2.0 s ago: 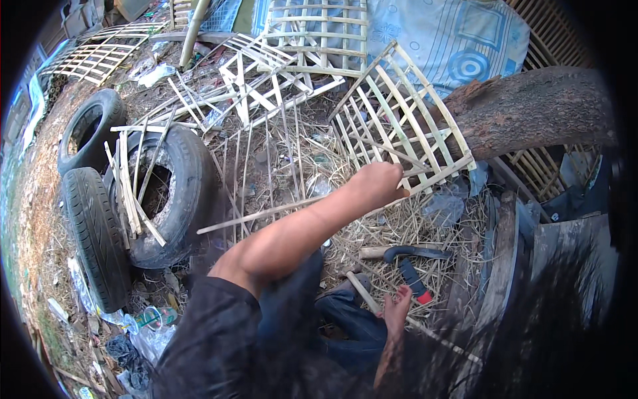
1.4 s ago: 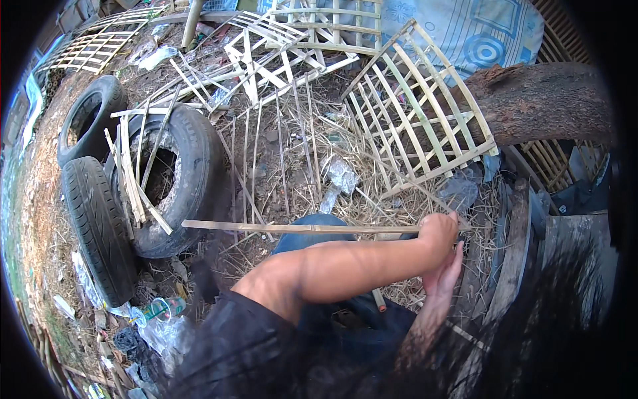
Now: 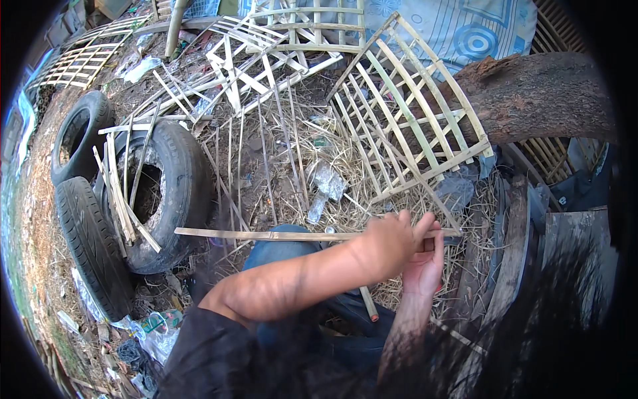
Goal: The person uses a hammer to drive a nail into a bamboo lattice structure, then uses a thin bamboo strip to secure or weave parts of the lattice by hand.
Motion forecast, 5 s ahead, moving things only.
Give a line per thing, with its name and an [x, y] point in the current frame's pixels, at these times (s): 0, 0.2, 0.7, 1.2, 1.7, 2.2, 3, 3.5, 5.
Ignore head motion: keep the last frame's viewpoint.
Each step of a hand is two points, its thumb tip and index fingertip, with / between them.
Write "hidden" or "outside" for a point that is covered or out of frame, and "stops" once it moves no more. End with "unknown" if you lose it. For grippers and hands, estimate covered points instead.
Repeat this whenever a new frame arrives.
L-shaped frame of two nailed bamboo strips: [319, 236] [404, 241] [373, 235] [336, 219] [303, 230] [299, 217] [303, 213] [309, 205] [309, 209]
thin greyish bamboo strip: [286, 140] [286, 140] [286, 140] [286, 140] [286, 140] [286, 140] [286, 140] [299, 141] [302, 142]
left hand: [402, 254]/[417, 215] [392, 253]/[383, 204] [251, 255]/[237, 225] [218, 239]/[216, 233] [262, 233]/[248, 229] [248, 227]/[238, 224] [298, 198]/[289, 189] [316, 191]/[316, 187] [330, 182]/[319, 173]
right hand: [443, 236]/[433, 223] [455, 243]/[450, 231] [451, 219]/[442, 208] [434, 181]/[421, 169] [359, 210]/[358, 213] [343, 205]/[340, 204] [336, 207]/[333, 211] [349, 199]/[344, 201] [349, 202]/[345, 205]

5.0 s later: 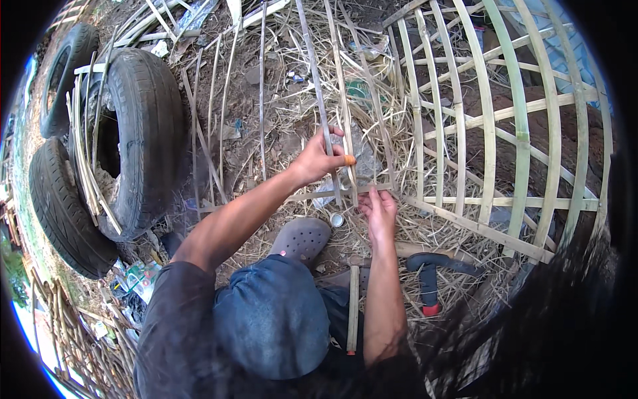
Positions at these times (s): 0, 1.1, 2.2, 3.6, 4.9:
L-shaped frame of two nailed bamboo strips: [309, 196] [326, 185] [326, 185] [334, 188] [332, 202]
thin tan bamboo strip: [341, 88] [348, 72] [346, 76] [341, 68] [340, 70]
thin greyish bamboo strip: [318, 88] [302, 76] [296, 75] stops
left hand: [352, 159]/[340, 136] [323, 131]/[308, 120] [371, 138]/[375, 132] [371, 146]/[377, 130] [372, 157]/[378, 143]
right hand: [373, 188]/[367, 188] [368, 186]/[368, 184] [385, 183]/[390, 180] [386, 155]/[389, 149] [410, 151]/[415, 142]

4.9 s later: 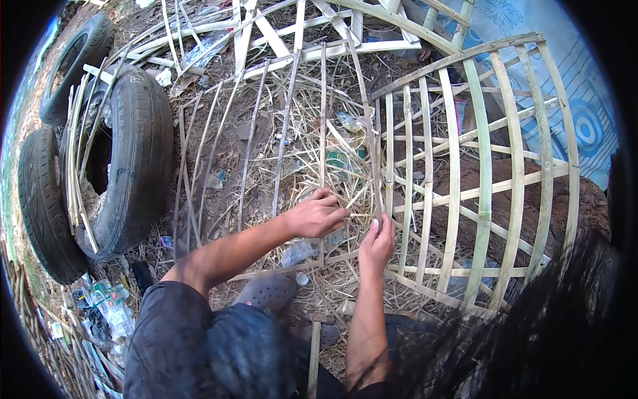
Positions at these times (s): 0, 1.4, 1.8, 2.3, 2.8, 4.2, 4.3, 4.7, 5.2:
L-shaped frame of two nailed bamboo strips: [299, 266] [291, 272] [290, 282] [289, 281] [282, 281] [300, 305] [297, 301] [302, 290] [298, 288]
left hand: [342, 225]/[349, 213] [346, 230]/[349, 221] [349, 231]/[352, 222] [345, 231]/[348, 224] [319, 229]/[323, 224] [310, 228]/[310, 220] [309, 228]/[309, 221] [303, 225]/[307, 220] [303, 224]/[306, 220]
right hand: [378, 222]/[384, 214] [374, 225]/[370, 221] [378, 225]/[373, 223] [377, 226]/[371, 224] [359, 233]/[359, 229] [359, 283]/[367, 272] [357, 276]/[364, 267] [367, 254]/[373, 246] [366, 247]/[373, 239]

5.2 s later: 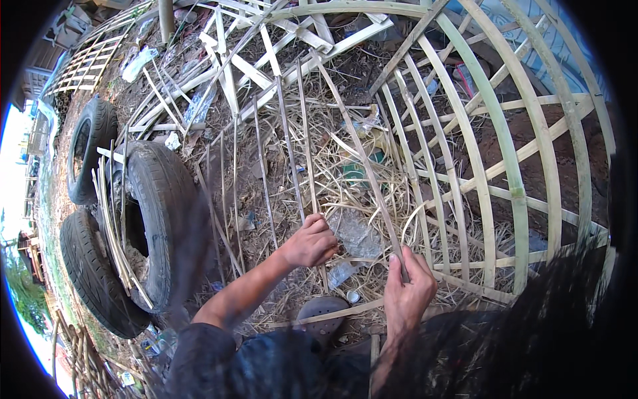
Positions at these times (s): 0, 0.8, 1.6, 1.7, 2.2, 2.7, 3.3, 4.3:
L-shaped frame of two nailed bamboo strips: [321, 318] [313, 310] [317, 301] [316, 299] [318, 296] [322, 297] [326, 298] [330, 287]
left hand: [335, 246]/[335, 243] [338, 251]/[339, 249] [353, 243]/[351, 233] [355, 239]/[352, 226] [367, 99]/[343, 57] [373, 92]/[333, 45] [344, 194]/[327, 145] [327, 298]/[317, 279]
right hand: [396, 259]/[403, 248] [384, 243]/[384, 236] [384, 244]/[392, 233] [383, 245]/[394, 232] [378, 248]/[389, 233] [379, 247]/[390, 230] [385, 266]/[401, 242] [363, 272]/[364, 272]

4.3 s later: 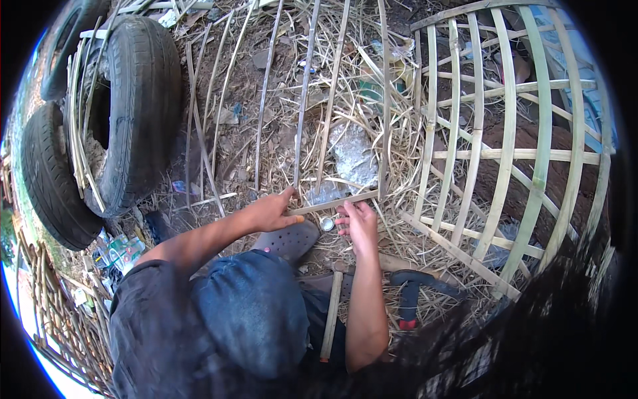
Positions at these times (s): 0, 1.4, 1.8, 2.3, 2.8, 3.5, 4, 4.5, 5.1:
L-shaped frame of two nailed bamboo strips: [309, 208] [284, 193] [286, 192] [291, 190] [302, 189] [277, 190] [280, 201] [278, 197] [280, 189]
thin tan bamboo strip: [334, 80] [321, 78] [278, 96] [357, 97] [354, 85] [357, 69] [360, 87] stops
left hand: [301, 221]/[293, 196] [303, 160]/[306, 131] [258, 159]/[277, 137] [358, 168]/[355, 161] [352, 165]/[347, 161] [328, 206]/[328, 182] [337, 216]/[333, 193] [336, 212]/[334, 192] [334, 207]/[333, 187]
right hand: [346, 201]/[345, 202] [360, 191]/[357, 195] [361, 190]/[359, 192] [364, 192]/[360, 193] [351, 199]/[355, 194] [353, 198]/[354, 196] [357, 202]/[361, 198] [354, 200]/[359, 196] [354, 196]/[353, 198]

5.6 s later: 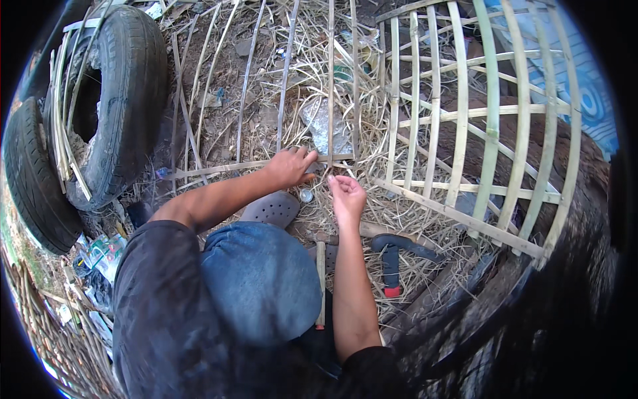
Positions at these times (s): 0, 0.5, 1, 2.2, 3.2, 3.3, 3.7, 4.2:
L-shaped frame of two nailed bamboo strips: [261, 164] [246, 163] [256, 180] stops
left hand: [312, 177]/[310, 157] [312, 171]/[309, 134] [236, 257]/[232, 221] [284, 377]/[283, 373] [277, 370]/[274, 357] unknown
right hand: [331, 177]/[335, 179] [345, 291]/[348, 286] [316, 295]/[324, 288] [327, 284]/[331, 280] [337, 260]/[341, 253] [337, 261]/[341, 254] [332, 274]/[337, 267] [327, 281]/[332, 275]

